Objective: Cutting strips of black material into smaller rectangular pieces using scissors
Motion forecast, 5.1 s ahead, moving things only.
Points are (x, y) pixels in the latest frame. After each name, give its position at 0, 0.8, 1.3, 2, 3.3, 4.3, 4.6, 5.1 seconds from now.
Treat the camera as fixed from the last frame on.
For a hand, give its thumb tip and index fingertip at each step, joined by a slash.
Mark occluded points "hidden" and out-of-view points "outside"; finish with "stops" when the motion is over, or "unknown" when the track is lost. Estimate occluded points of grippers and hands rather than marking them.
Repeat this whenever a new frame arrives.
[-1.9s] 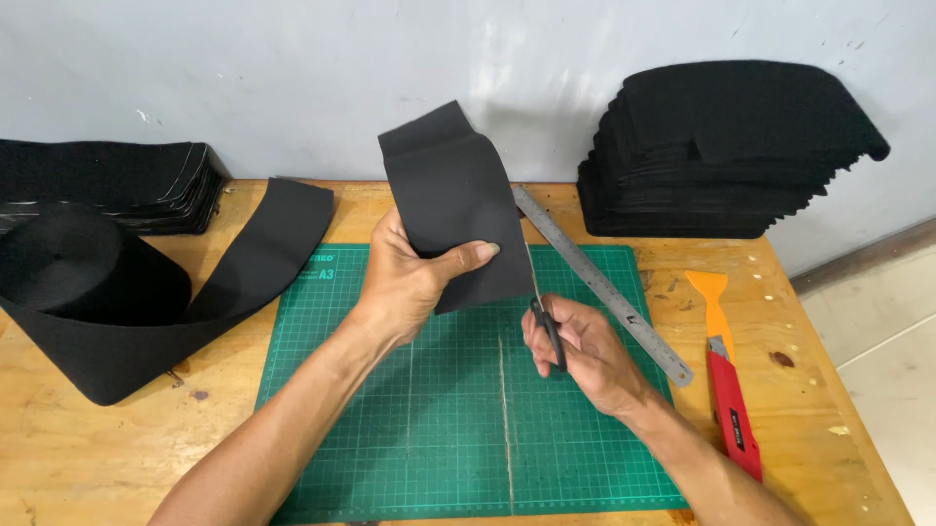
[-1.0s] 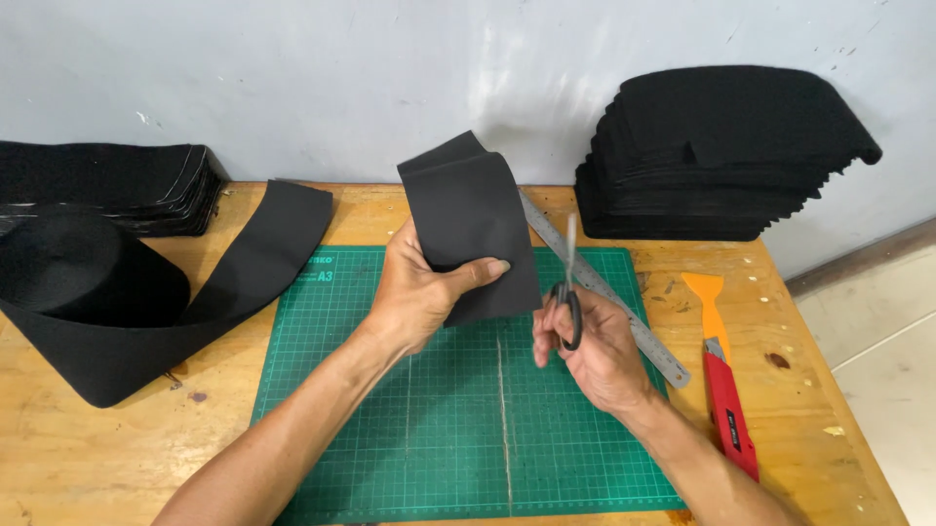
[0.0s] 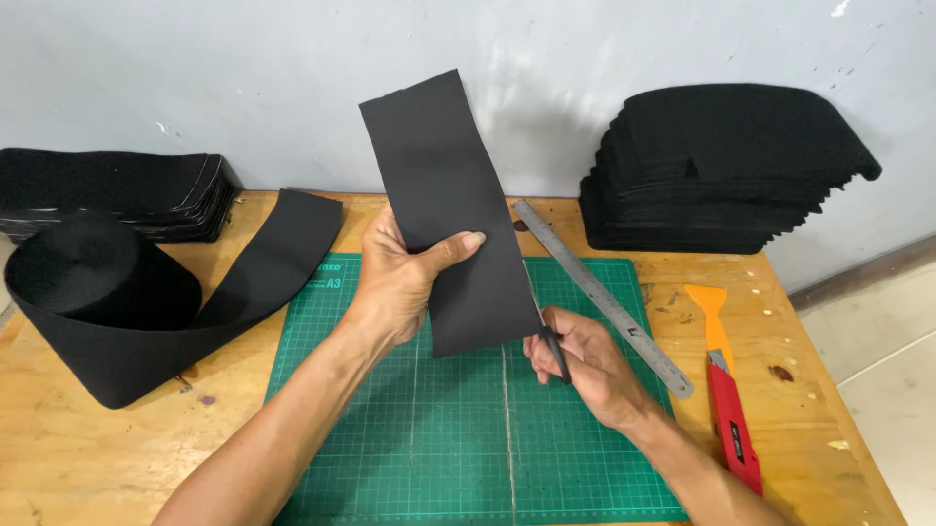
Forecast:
black rectangular piece of material: (450, 213) (479, 242) (479, 243) (482, 249) (477, 267) (463, 244) (473, 258) (490, 280)
black-handled scissors: (543, 324) (550, 314) (549, 315) (550, 315) (584, 285) (569, 295) (567, 292) (552, 316)
left hand: (485, 232)/(456, 208) (506, 262)/(480, 232) (507, 263)/(481, 233) (503, 261)/(480, 231) (494, 237)/(466, 213) (477, 217)/(454, 206) (481, 219)/(457, 207) (502, 237)/(480, 222)
right hand: (531, 351)/(536, 357) (537, 336)/(541, 355) (538, 336)/(542, 356) (547, 333)/(547, 364) (567, 302)/(559, 314) (551, 309)/(553, 313) (556, 299)/(550, 323) (537, 329)/(543, 342)

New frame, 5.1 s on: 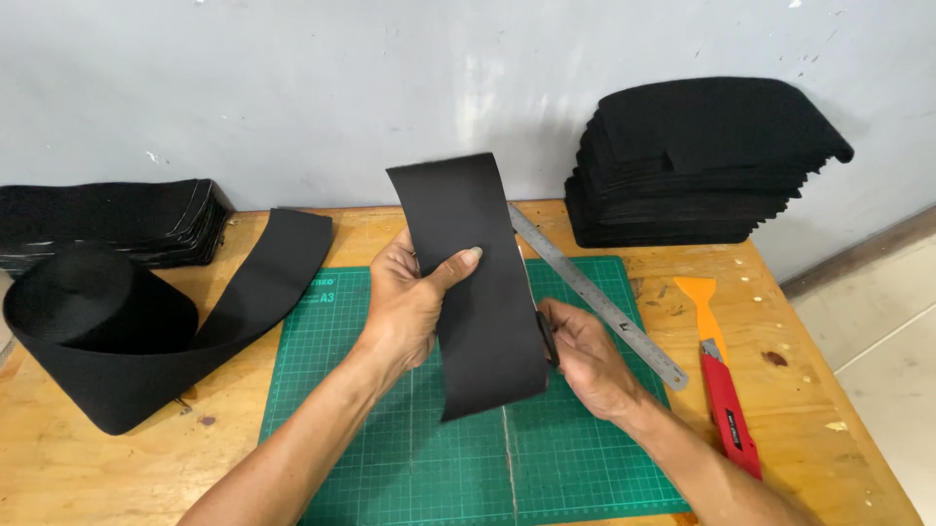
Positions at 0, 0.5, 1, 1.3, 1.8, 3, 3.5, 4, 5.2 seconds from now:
black rectangular piece of material: (474, 283) (484, 296) (509, 327) (514, 339) (503, 326) (513, 281) (471, 320) (483, 285) (456, 364)
black-handled scissors: (540, 316) (541, 307) (558, 293) (566, 289) (617, 251) (644, 239) (560, 298) (578, 269) (656, 374)
left hand: (482, 241)/(461, 228) (493, 264)/(465, 230) (523, 292)/(502, 254) (535, 306)/(515, 269) (525, 304)/(511, 266) (415, 300)/(443, 266) (387, 284)/(407, 256) (387, 266)/(388, 232) (367, 335)/(381, 299)
right hand: (525, 329)/(533, 342) (533, 319)/(541, 341) (549, 299)/(550, 323) (557, 291)/(556, 314) (609, 256)/(583, 276) (610, 267)/(652, 254) (560, 335)/(578, 288) (574, 307)/(607, 267) (667, 414)/(685, 378)

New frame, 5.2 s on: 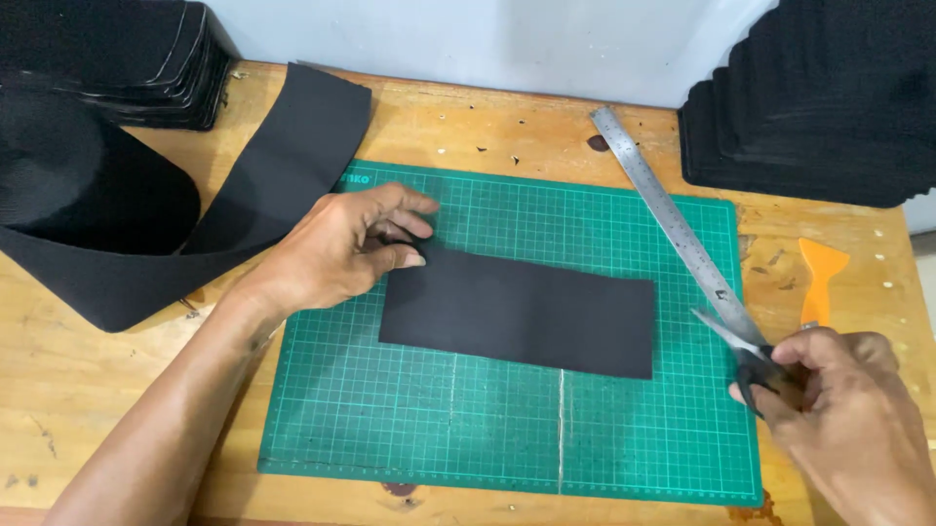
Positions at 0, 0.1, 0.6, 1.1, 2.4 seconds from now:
black rectangular piece of material: (519, 313) (521, 313) (517, 309) (530, 268) (509, 299)
left hand: (414, 260)/(435, 216) (417, 263)/(433, 212) (416, 284)/(439, 257) (400, 242)/(419, 212) (373, 343)/(351, 282)
right hand: (743, 397)/(778, 363) (757, 394)/(769, 383) (636, 334)/(654, 352) (650, 294)/(657, 309) (634, 354)/(619, 296)

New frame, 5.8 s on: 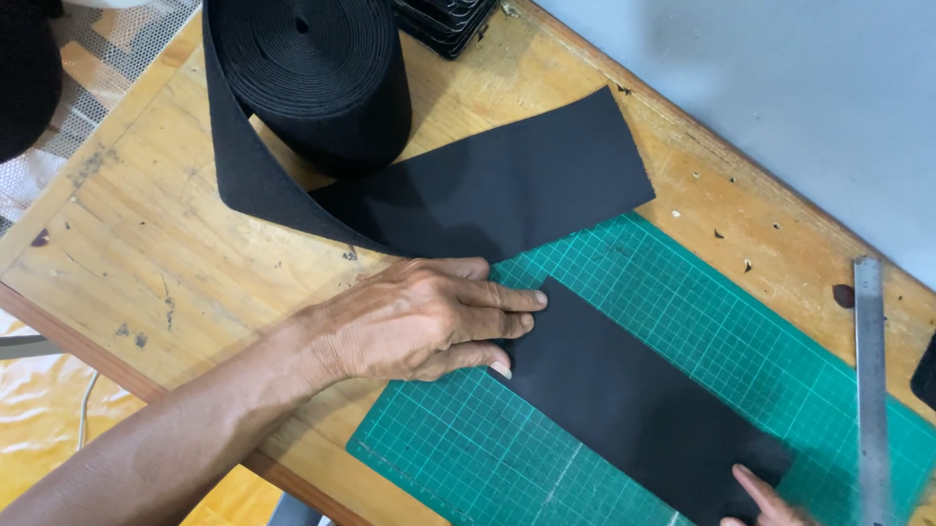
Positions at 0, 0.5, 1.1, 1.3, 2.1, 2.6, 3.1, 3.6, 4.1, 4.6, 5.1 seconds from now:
left hand: (504, 369)/(534, 323) (503, 369)/(528, 323) (518, 368)/(544, 325) (518, 369)/(547, 324) (504, 368)/(533, 324) (501, 369)/(520, 322) (495, 362)/(520, 323) (493, 373)/(520, 325) (492, 374)/(518, 326) (492, 373)/(514, 328) (497, 368)/(522, 332)
right hand: (726, 515)/(738, 464) outside/(733, 459) (732, 515)/(743, 475) (734, 519)/(747, 473) (726, 507)/(736, 467) (723, 516)/(734, 453) (719, 521)/(733, 466) outside/(733, 462) outside/(729, 458) (716, 520)/(727, 465) (721, 501)/(730, 467)

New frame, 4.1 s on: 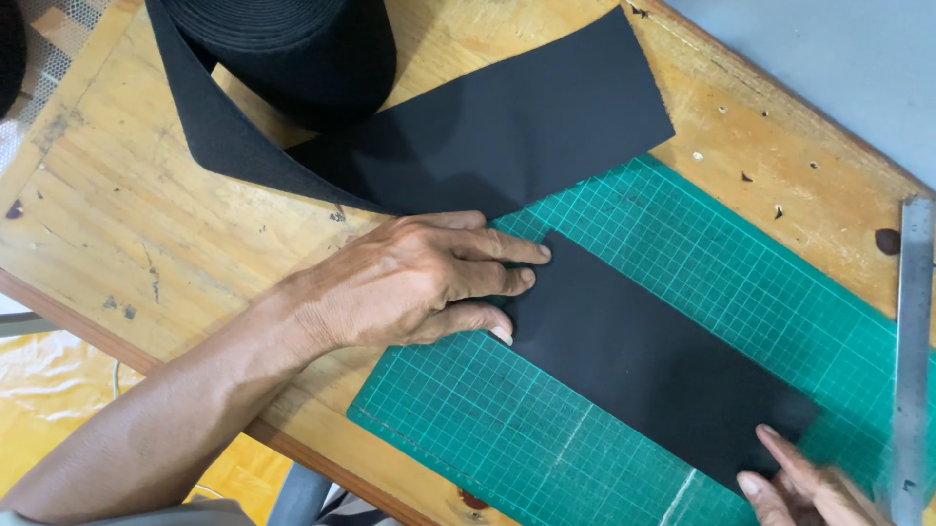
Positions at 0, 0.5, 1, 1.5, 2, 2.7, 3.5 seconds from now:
left hand: (506, 332)/(532, 280) (505, 331)/(529, 283) (511, 326)/(537, 287) (489, 331)/(555, 271) (461, 334)/(535, 275) (430, 314)/(517, 271) (509, 333)/(549, 288)
right hand: (750, 493)/(755, 413) (744, 476)/(757, 421) (753, 459)/(765, 423) (758, 470)/(775, 426) (768, 477)/(780, 428) (767, 476)/(798, 429) (727, 459)/(789, 436)

